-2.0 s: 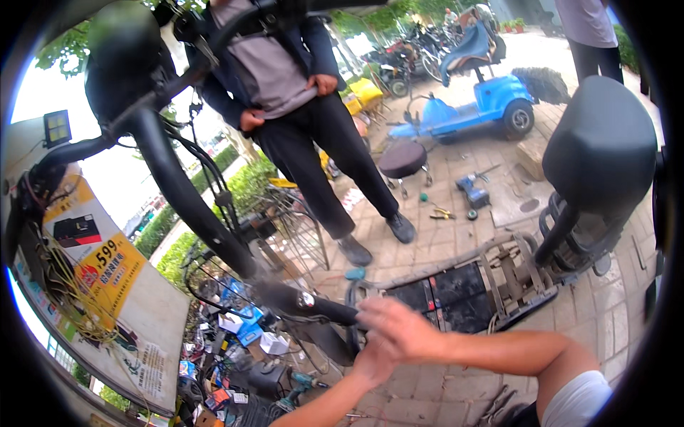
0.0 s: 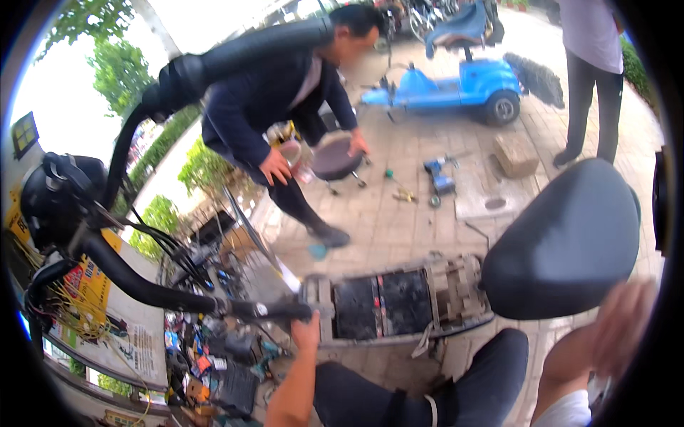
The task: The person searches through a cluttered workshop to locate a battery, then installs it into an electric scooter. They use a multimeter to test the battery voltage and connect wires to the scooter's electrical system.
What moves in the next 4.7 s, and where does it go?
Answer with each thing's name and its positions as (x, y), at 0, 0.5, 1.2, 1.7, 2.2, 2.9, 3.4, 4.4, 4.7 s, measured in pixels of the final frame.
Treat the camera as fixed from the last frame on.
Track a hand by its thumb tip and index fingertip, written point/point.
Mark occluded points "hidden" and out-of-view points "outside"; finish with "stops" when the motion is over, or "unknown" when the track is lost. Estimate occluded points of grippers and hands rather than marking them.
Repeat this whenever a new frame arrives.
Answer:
white battery wire: (422, 342) (422, 342) (436, 328) (423, 325) (432, 318) (437, 319) (401, 335) (408, 291) (409, 293)
white wire with red tip: hidden (411, 342) (423, 357) (411, 337) (407, 351) (410, 360) (409, 359) (410, 328) (411, 324)
left hand: (317, 311)/(300, 311) (320, 310)/(298, 306) (411, 357)/(414, 350) (397, 341)/(396, 340) (385, 336)/(387, 333) (397, 343)/(396, 339) (395, 338)/(396, 339) (389, 342)/(394, 338) (387, 334)/(391, 330)

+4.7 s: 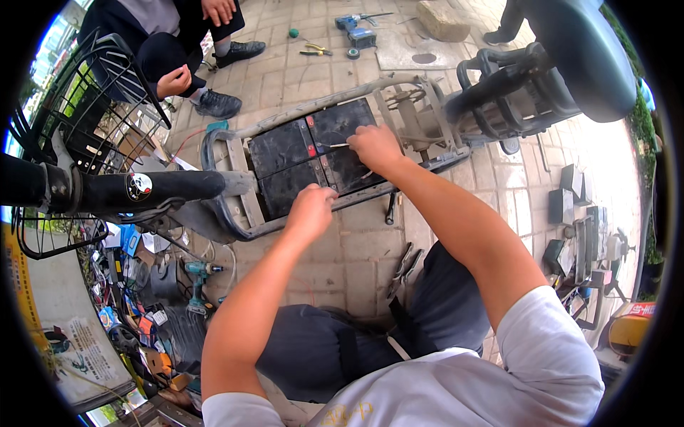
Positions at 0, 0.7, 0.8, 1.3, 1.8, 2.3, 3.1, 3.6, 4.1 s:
black-handled pliers: (403, 270) (403, 270) (403, 270) (403, 270) (403, 270) (403, 270) (403, 270) (396, 278) (428, 224)
white battery wire: (340, 146) (339, 145) (339, 145) (339, 145) (374, 189) (376, 177) (387, 171) stops
white wire with red tip: (358, 180) (334, 168) (333, 167) (336, 165) (390, 216) stops
left hand: (331, 202)/(333, 196) (302, 172)/(301, 173) (302, 172)/(301, 174) (301, 166)/(302, 169) (362, 250)/(360, 227) (368, 170)/(372, 171) (364, 158)/(375, 157) (369, 164)/(374, 157) (373, 162)/(378, 159)

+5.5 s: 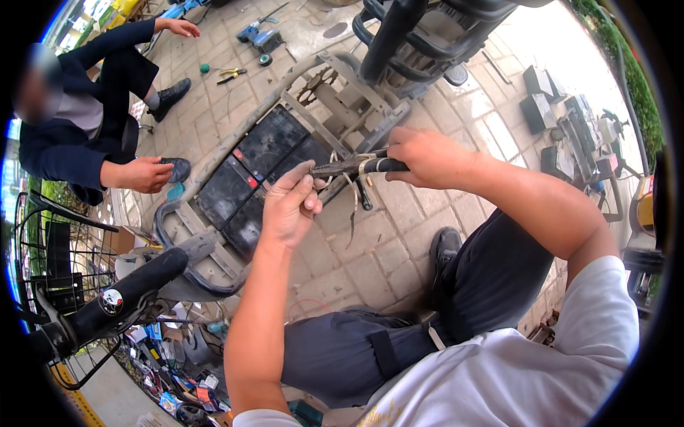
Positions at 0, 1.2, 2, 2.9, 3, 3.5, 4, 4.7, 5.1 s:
black-handled pliers: (359, 167) (366, 170) (359, 182) (365, 181) (366, 182) (368, 188) (369, 189) (378, 183) (375, 186)
white battery wire: (329, 181) (331, 164) (332, 163) (327, 169) (326, 171) (324, 168) (324, 165) (332, 169) (330, 162)
left hand: (307, 178)/(310, 162) (312, 169)/(315, 172) (299, 165)/(309, 170) (312, 183)/(316, 184) (313, 185)/(316, 189) (317, 182)/(321, 205) (309, 171)/(310, 197) (329, 184)/(319, 208) (317, 168)/(310, 194)
right hand: (392, 180)/(400, 165) (396, 183)/(405, 169) (389, 205)/(399, 195) (400, 194)/(408, 180) (401, 196)/(411, 181) (415, 192)/(415, 185) (395, 219)/(413, 210) (413, 191)/(424, 176) (400, 214)/(422, 211)

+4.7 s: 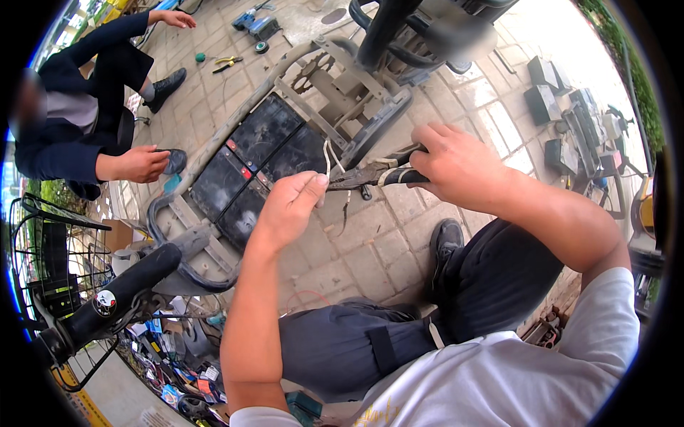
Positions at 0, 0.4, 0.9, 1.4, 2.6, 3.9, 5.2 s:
black-handled pliers: (376, 174) (373, 178) (381, 176) (388, 161) (408, 152) (376, 178) (393, 162)
white battery wire: (327, 160) (325, 152) (326, 148) (326, 144) (326, 145) (312, 154) (321, 153)
left hand: (324, 176)/(314, 201) (311, 159)/(304, 187) (309, 148)/(306, 176) (357, 159)/(329, 175) (342, 160)/(343, 155) (316, 173)/(314, 165) (313, 166)/(315, 159)
right hand: (413, 183)/(425, 167) (399, 207)/(422, 204) (403, 201)/(423, 209) (412, 185)/(424, 173) (439, 177)/(446, 167) (399, 204)/(422, 205) (389, 181)/(398, 189)

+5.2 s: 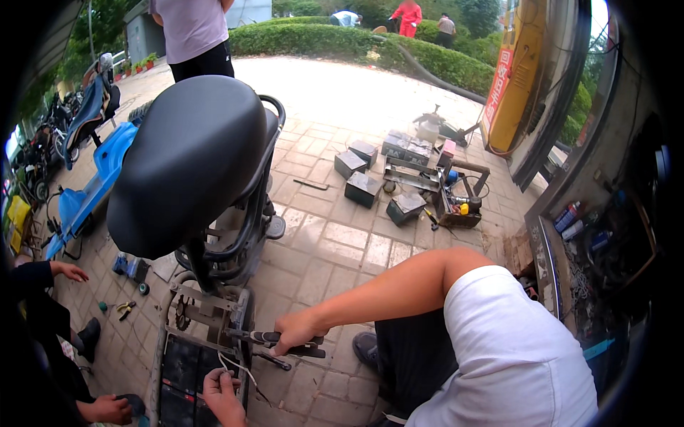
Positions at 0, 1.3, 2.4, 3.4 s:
black-handled pliers: (271, 341) (273, 336) (304, 348) (312, 355)
right hand: (271, 357)/(284, 356) (289, 343)/(287, 335) (317, 355)/(315, 338) (358, 380)/(320, 394)

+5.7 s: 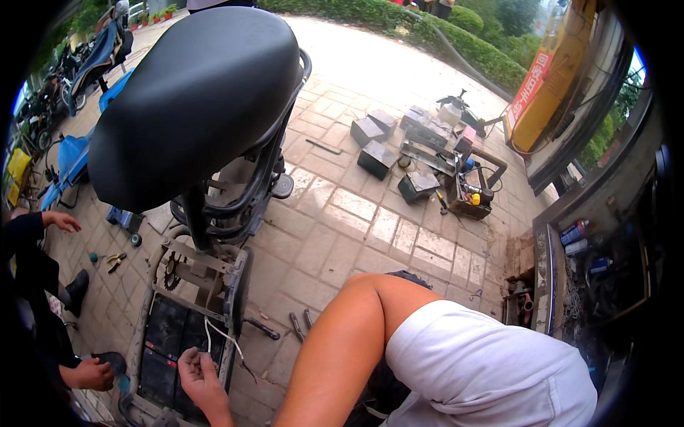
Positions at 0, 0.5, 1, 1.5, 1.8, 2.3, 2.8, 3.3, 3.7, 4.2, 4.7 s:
white battery wire: (208, 338) (207, 339) (206, 340) (208, 338) (211, 334) (210, 334) (213, 336) (210, 331) (220, 348) (216, 346) (216, 352)

